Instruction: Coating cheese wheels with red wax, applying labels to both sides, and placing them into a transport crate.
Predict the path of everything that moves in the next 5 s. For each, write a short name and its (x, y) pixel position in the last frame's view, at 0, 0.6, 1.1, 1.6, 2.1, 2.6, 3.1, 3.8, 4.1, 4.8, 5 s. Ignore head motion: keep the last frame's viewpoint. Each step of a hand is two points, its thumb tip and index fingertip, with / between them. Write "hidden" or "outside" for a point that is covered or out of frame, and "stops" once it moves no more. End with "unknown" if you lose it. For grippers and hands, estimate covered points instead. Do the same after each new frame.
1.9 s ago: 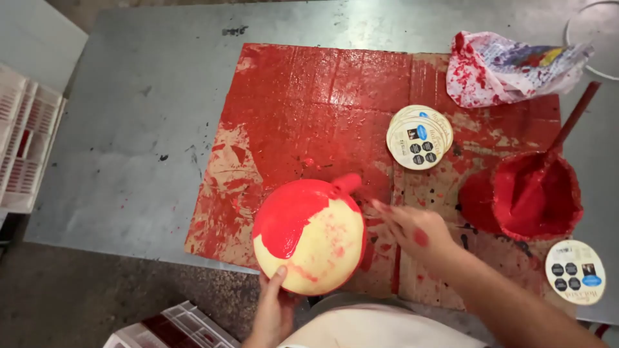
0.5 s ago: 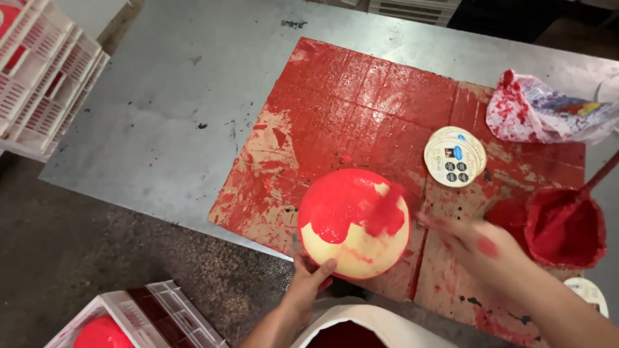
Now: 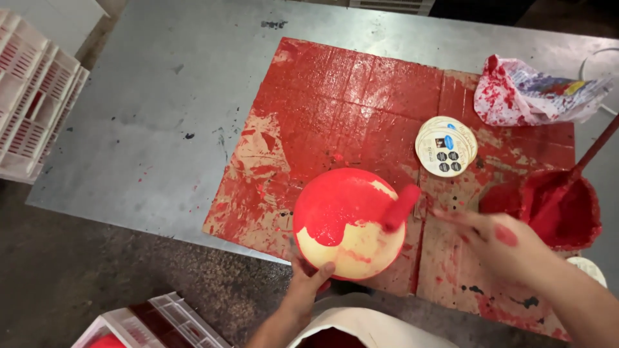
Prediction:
cheese wheel coated in red wax: (349, 224) (351, 224) (350, 224) (352, 222) (349, 224) (347, 224) (350, 224) (351, 221) (357, 220) (368, 219) (369, 221)
small paint roller: (400, 209) (413, 212) (408, 217) (379, 185) (351, 180) (344, 208) (390, 224) (404, 228) (390, 173) (407, 200) (370, 165)
left hand: (332, 265)/(302, 245) (326, 268)/(302, 247) (322, 268)/(297, 247) (323, 266)/(297, 245) (327, 264)/(293, 247) (331, 264)/(305, 245) (332, 264)/(309, 245) (326, 263)/(318, 250) (323, 265)/(329, 255) (353, 270)/(355, 257) (353, 270)/(357, 257)
right hand: (459, 228)/(434, 213) (462, 242)/(447, 225) (452, 258)/(446, 245) (420, 221)/(425, 224) (390, 205)/(402, 205) (389, 238)/(389, 227) (434, 257)/(450, 261) (445, 267)/(452, 272) (423, 200)/(411, 214) (448, 224)/(469, 245) (406, 182)/(406, 198)

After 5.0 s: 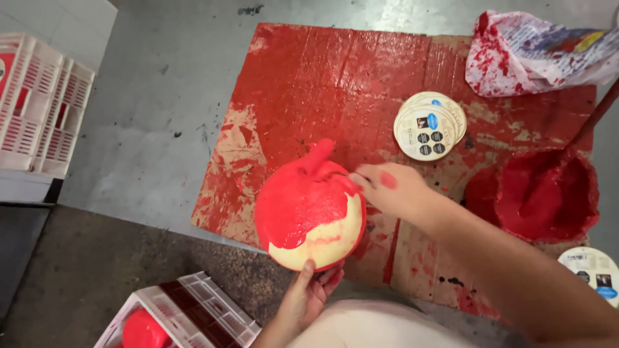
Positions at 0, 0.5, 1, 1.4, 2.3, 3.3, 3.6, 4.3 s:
small paint roller: (316, 158) (373, 220) (372, 236) (323, 194) (330, 242) (343, 200) (350, 262) (394, 216)
left hand: (310, 262)/(323, 247) (290, 279)/(293, 256) (257, 246)/(270, 240) (253, 246)/(262, 243) (254, 248)/(261, 246) (225, 194)/(254, 197) (240, 158)/(272, 162) (249, 148)/(285, 164)
right hand: (351, 174)/(359, 190) (403, 266)/(414, 271) (388, 285)/(392, 315) (350, 245)/(358, 236) (348, 300)/(364, 305) (353, 247)/(361, 261) (349, 313)/(352, 323) (375, 258)/(363, 244)

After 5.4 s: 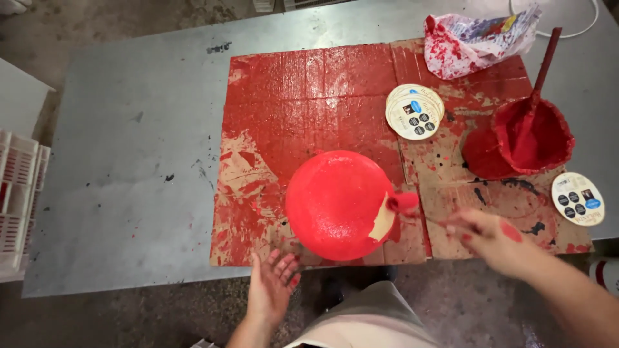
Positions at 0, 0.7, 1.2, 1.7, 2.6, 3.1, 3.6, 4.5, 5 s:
small paint roller: (402, 202) (384, 194) (377, 226) (362, 244) (397, 224) (399, 240) (291, 194) (330, 178) (443, 202)
left hand: (251, 255)/(278, 250) (260, 263)/(281, 261) (265, 258)/(285, 256) (262, 257)/(283, 257) (264, 261)/(284, 262) (271, 266)/(290, 268) (277, 262)/(292, 265) (280, 263)/(291, 264) (292, 262)/(303, 262)
right hand: (460, 235)/(442, 232) (429, 240)/(420, 223) (439, 278)/(431, 269) (418, 298)/(397, 268) (412, 277)/(407, 272) (430, 307)/(425, 287) (333, 232)/(330, 223) (383, 206)/(375, 203) (473, 260)/(470, 248)

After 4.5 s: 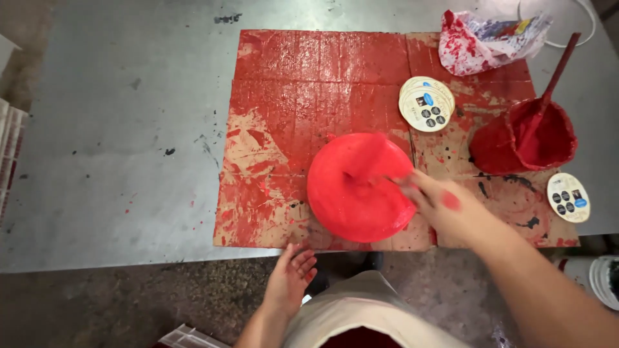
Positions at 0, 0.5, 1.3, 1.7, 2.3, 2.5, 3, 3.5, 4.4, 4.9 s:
small paint roller: (365, 159) (465, 193) (386, 206) (349, 211) (452, 228) (577, 192) (537, 157) (535, 148) stops
left hand: (291, 245)/(301, 247) (303, 245)/(312, 246) (297, 269)/(303, 268) (286, 288)/(292, 285) (297, 265)/(307, 266) (312, 248)/(324, 249) (310, 244)/(323, 245) (318, 248)/(328, 251) (302, 310)/(312, 306) (314, 285)/(320, 281)
right hand: (412, 192)/(401, 188) (489, 249)/(484, 238) unknown

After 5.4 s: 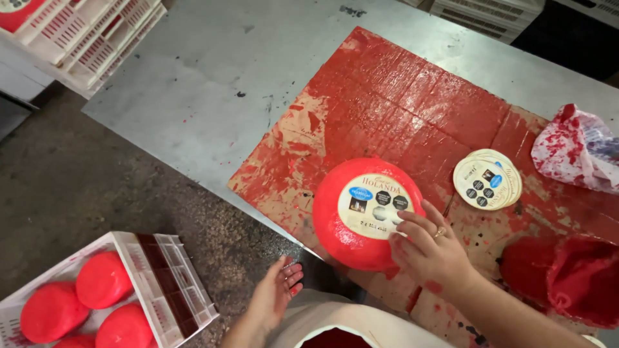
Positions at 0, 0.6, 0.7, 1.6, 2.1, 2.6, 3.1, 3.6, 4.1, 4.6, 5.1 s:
left hand: (282, 258)/(291, 259) (274, 259)/(282, 260) (273, 259)/(282, 259) (264, 261)/(273, 262) (262, 259)/(272, 259) (267, 257)/(276, 257) (270, 252)/(279, 252) (269, 251)/(278, 253) (273, 248)/(281, 250) (262, 245)/(271, 244) (303, 203)/(316, 213)
right hand: (392, 240)/(396, 237) (402, 232)/(413, 211) (402, 226)/(418, 192) (393, 204)/(403, 169) (388, 207)/(400, 179) (354, 186)/(368, 152) (358, 235)/(365, 189) (390, 191)/(395, 176) (341, 203)/(360, 170) (421, 191)/(442, 176) (477, 218)/(448, 218)

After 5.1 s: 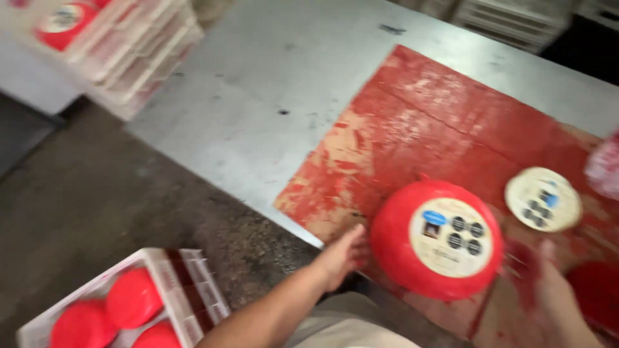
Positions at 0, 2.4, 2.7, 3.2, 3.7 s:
cheese wheel coated in red wax: (437, 240) (81, 93) (36, 38) outside outside
round Holanda cheese label: (451, 237) (65, 84) (18, 23) outside outside
left hand: (359, 228)/(370, 238) (60, 110)/(87, 109) (7, 57)/(37, 60) outside outside
right hand: (543, 244)/(508, 243) (183, 81)/(172, 97) (140, 30)/(136, 51) outside outside

